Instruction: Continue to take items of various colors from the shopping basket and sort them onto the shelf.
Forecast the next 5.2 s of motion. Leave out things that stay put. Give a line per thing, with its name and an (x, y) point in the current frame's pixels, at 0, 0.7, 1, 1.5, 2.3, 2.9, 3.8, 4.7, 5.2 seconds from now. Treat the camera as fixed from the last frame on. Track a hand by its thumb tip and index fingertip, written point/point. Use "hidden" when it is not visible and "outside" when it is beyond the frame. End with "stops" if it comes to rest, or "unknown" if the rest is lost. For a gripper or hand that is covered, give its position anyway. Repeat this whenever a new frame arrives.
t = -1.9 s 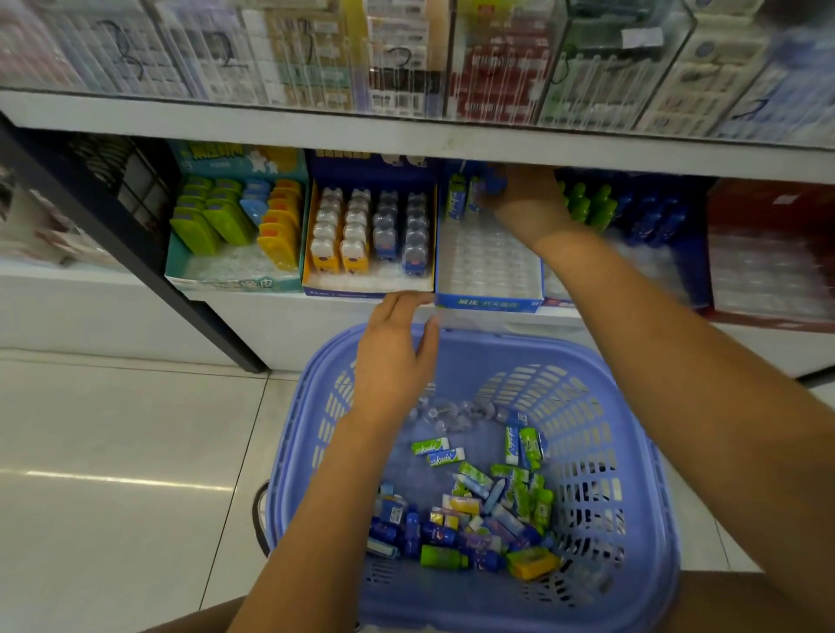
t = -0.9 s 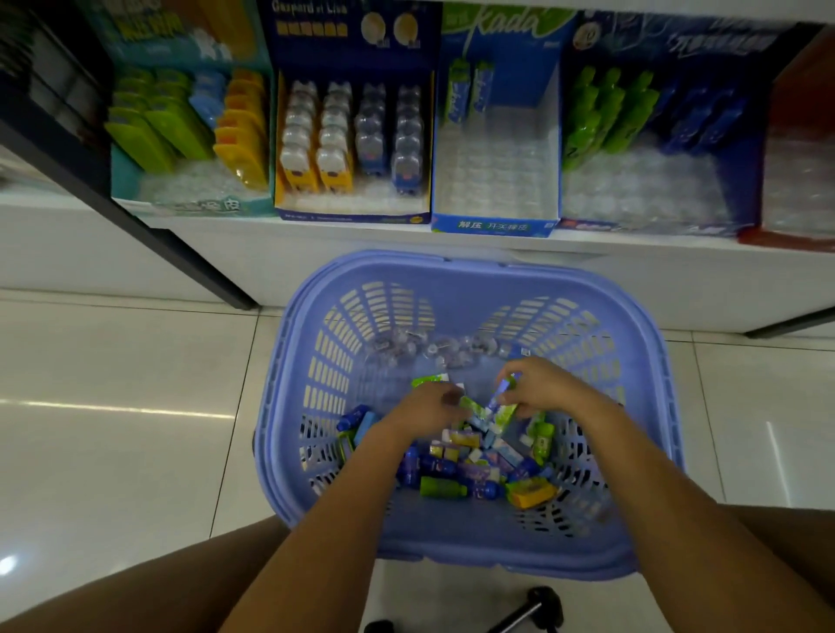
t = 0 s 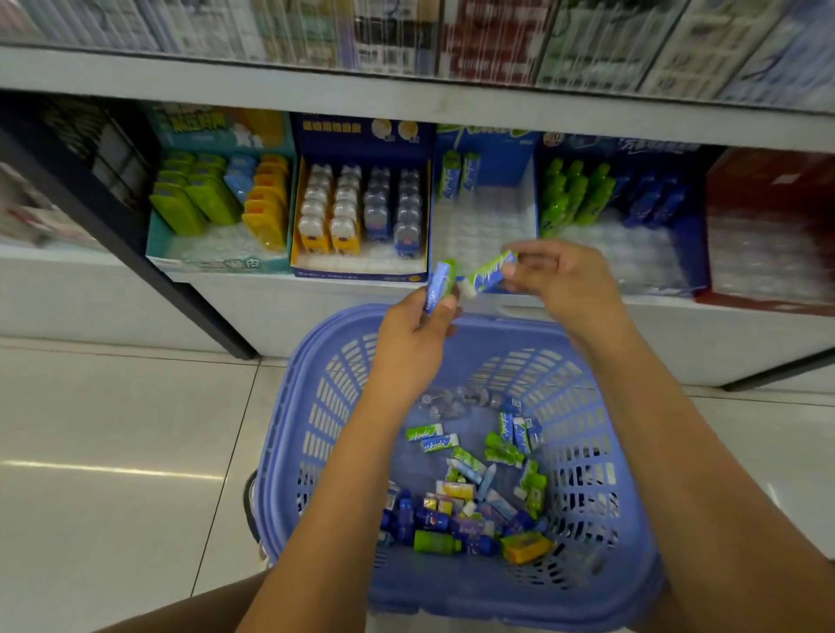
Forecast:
green and blue Kada eraser: (489, 274) (474, 167) (472, 172) (472, 179) (472, 179) (472, 179) (472, 179) hidden hidden
green and blue Kada eraser: (440, 286) (424, 282) (428, 285) (436, 280) (450, 179) (450, 186) stops
green and blue Kada eraser: (440, 442) (440, 442) (440, 442) (440, 442) (440, 442) (440, 442) (445, 430) (480, 182) (468, 189)
green and blue Kada eraser: (424, 432) (424, 432) (424, 432) (424, 432) (424, 432) (424, 432) (424, 433) (416, 315) (411, 309)
left hand: (446, 295)/(459, 292) (432, 291)/(450, 288) (437, 293)/(454, 291) (444, 291)/(462, 286) (471, 314)/(462, 257) (444, 330)/(447, 324) (407, 435)/(408, 423) (403, 300)/(409, 323) (408, 286)/(420, 311)
right hand: (503, 271)/(503, 251) (479, 150)/(487, 140) (479, 156)/(480, 148) (475, 176)/(481, 162) (463, 177)/(455, 167) (461, 219)/(466, 217) (445, 442)/(444, 424) (488, 180)/(491, 165) (474, 190)/(479, 174)

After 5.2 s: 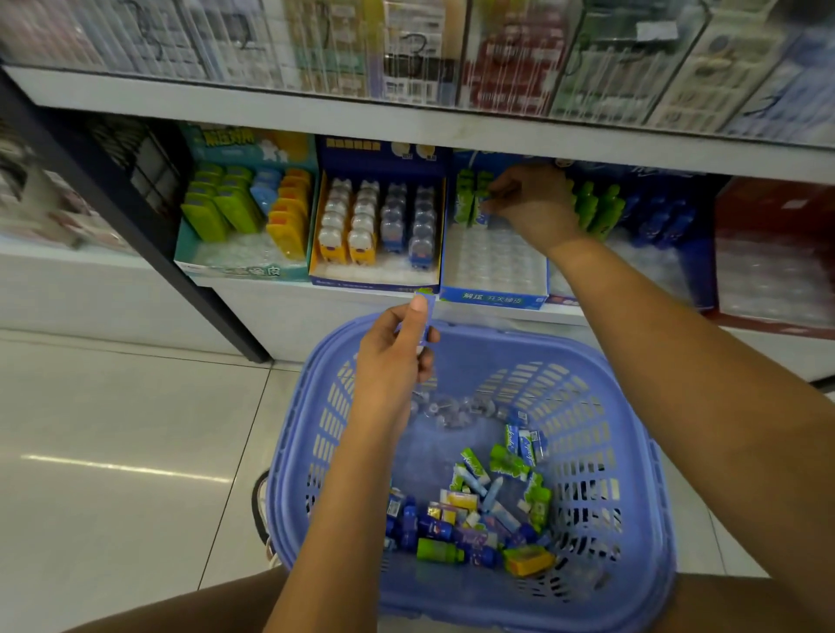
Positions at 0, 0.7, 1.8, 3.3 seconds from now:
green and blue Kada eraser: (424, 320) (473, 226) (464, 216) (464, 216)
left hand: (421, 298)/(432, 322) (464, 275)/(452, 246) (470, 328)/(471, 308) (451, 419)/(447, 427)
right hand: (487, 207)/(492, 192) (483, 220)/(492, 202) (472, 238)/(478, 227) (507, 395)/(494, 382)

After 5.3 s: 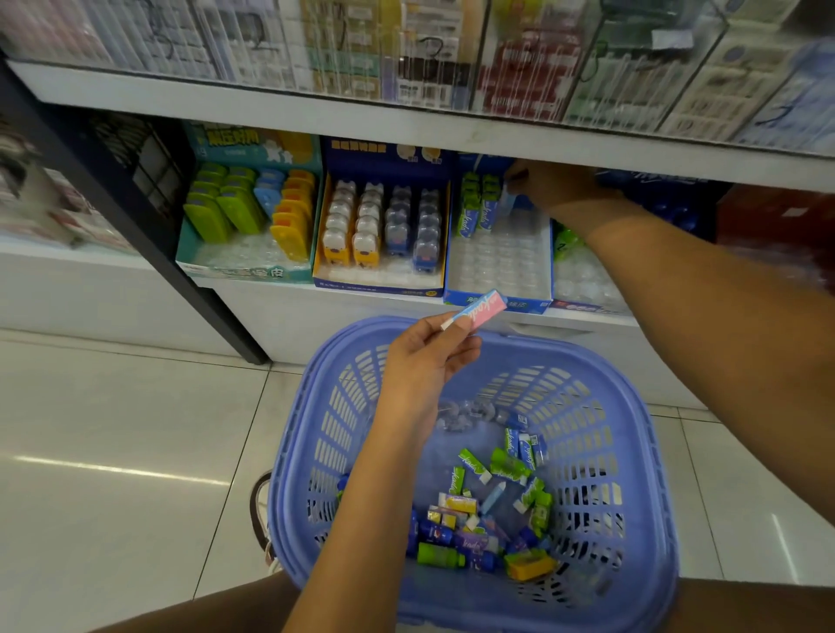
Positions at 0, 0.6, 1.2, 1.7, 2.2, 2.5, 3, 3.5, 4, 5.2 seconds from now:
light blue and pink eraser: (475, 313) (499, 275) (509, 195) (508, 205) stops
green bottle-shaped eraser: hidden hidden hidden hidden hidden hidden (537, 522) (503, 440) (523, 356) (590, 239)
green bottle-shaped eraser: hidden hidden hidden hidden hidden hidden (457, 446) (433, 395) (460, 345) (499, 334)
left hand: (463, 320)/(470, 317) (493, 287)/(491, 273) (495, 330)/(490, 272) (500, 330)/(493, 272) (457, 500)/(444, 490) (441, 504)/(436, 499) (454, 455)/(445, 463) (456, 419)/(454, 424) (500, 368)/(515, 362) (507, 347)/(523, 334)
right hand: (510, 184)/(510, 174) (514, 250)/(507, 263) (514, 182)/(512, 177) (509, 197)/(507, 182) (504, 461)/(515, 464) (512, 458)/(513, 453) (547, 504)/(546, 512) (493, 458)/(491, 445) (536, 334)/(523, 327) (587, 229)/(595, 212)

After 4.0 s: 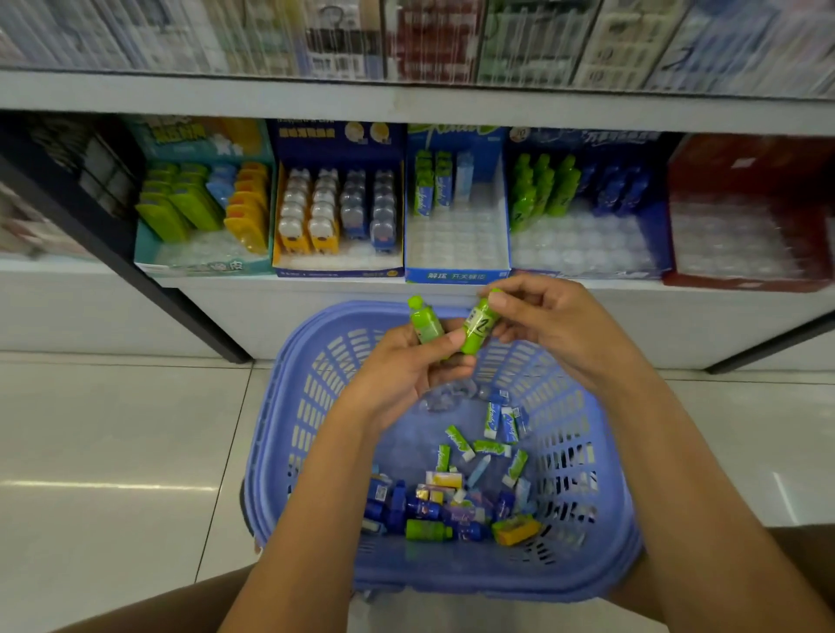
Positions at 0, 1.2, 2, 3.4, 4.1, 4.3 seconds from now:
green bottle-shaped eraser: (479, 324) (547, 206) stops
green bottle-shaped eraser: (425, 321) (465, 306) (470, 297) (568, 207) stops
left hand: (459, 338)/(473, 331) (466, 317)/(481, 303) (483, 309)/(465, 287) (463, 361)/(469, 351) (404, 508)/(395, 483) (408, 512)/(402, 486)
right hand: (488, 300)/(476, 295) (542, 197)/(549, 179) (488, 266)/(492, 276) (526, 279)/(540, 274) (500, 501)/(497, 498) (509, 494)/(522, 494)

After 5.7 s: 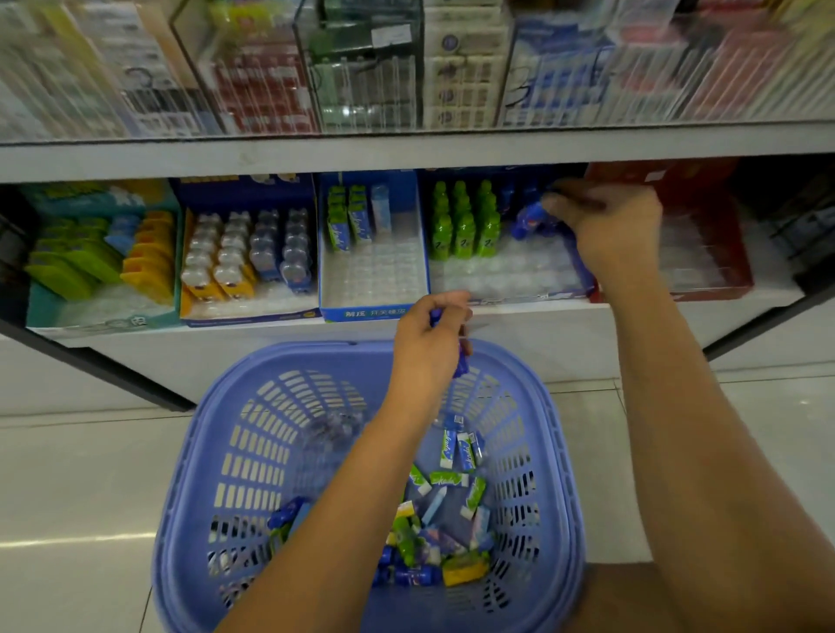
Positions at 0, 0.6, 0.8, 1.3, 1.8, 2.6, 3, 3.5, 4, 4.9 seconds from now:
blue Pepsi bottle eraser: (532, 217) (513, 216) (512, 217) (510, 208) stops
blue Pepsi bottle eraser: (454, 347) (440, 339) (442, 341) (436, 324) (466, 271) (520, 228) (513, 235) stops
left hand: (456, 303)/(471, 303) (427, 285)/(469, 303) (411, 272)/(484, 304) (406, 266)/(453, 277) (472, 290)/(463, 261) (491, 329)/(482, 272) (490, 331)/(480, 273) (364, 494)/(366, 482) (359, 506)/(352, 522) (369, 429)/(371, 453)
right hand: (543, 196)/(550, 181) (506, 201)/(509, 184) (505, 203)/(512, 186) (428, 311)/(430, 300) (476, 255)/(473, 242) (522, 214)/(526, 196) (510, 227)/(517, 208) (432, 463)/(443, 457) (453, 468)/(457, 471) (394, 432)/(387, 425)

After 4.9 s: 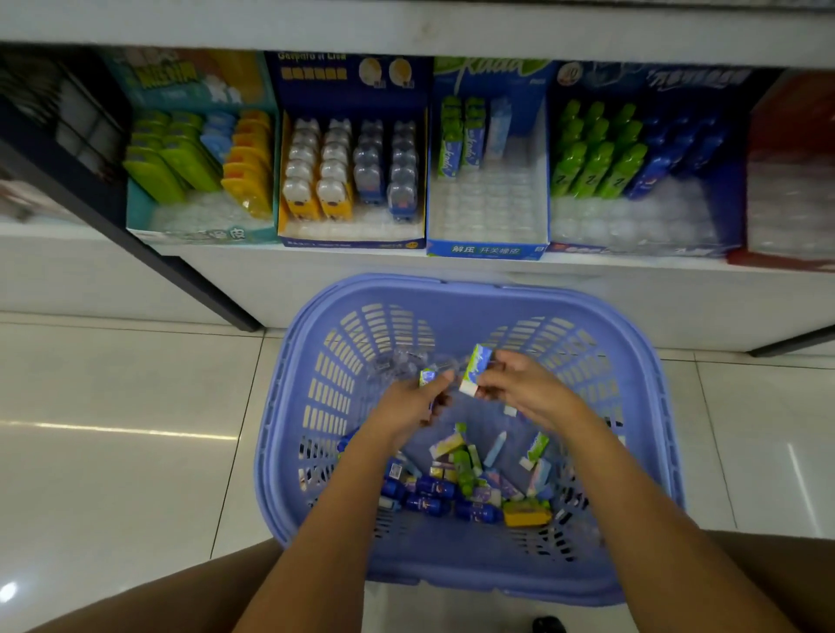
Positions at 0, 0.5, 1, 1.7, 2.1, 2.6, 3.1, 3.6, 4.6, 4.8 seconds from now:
green and blue Kada eraser: (476, 369) (491, 144) (476, 134) (475, 154) stops
green and blue Kada eraser: (428, 381) (428, 303) (412, 288) (421, 256) (428, 244) (450, 157) (450, 167) stops
green and blue Kada eraser: hidden (510, 400) (510, 400) (510, 400) (510, 400) (510, 400) (510, 400) (510, 400) (467, 335) (472, 318)
left hand: (451, 372)/(451, 395) (435, 278)/(462, 287) (427, 284)/(448, 263) (429, 269)/(427, 251) (436, 251)/(426, 227) (453, 280)/(443, 223) (444, 272)/(443, 240) (427, 466)/(444, 436) (460, 343)/(464, 349) (464, 331)/(468, 339)
right hand: (474, 378)/(467, 369) (492, 145)/(498, 123) (486, 129)/(491, 115) (479, 147)/(481, 124) (441, 231)/(438, 209) (458, 146)/(458, 128) (458, 172)/(467, 163) (505, 401)/(515, 426) (472, 368)/(464, 338) (461, 353)/(467, 332)

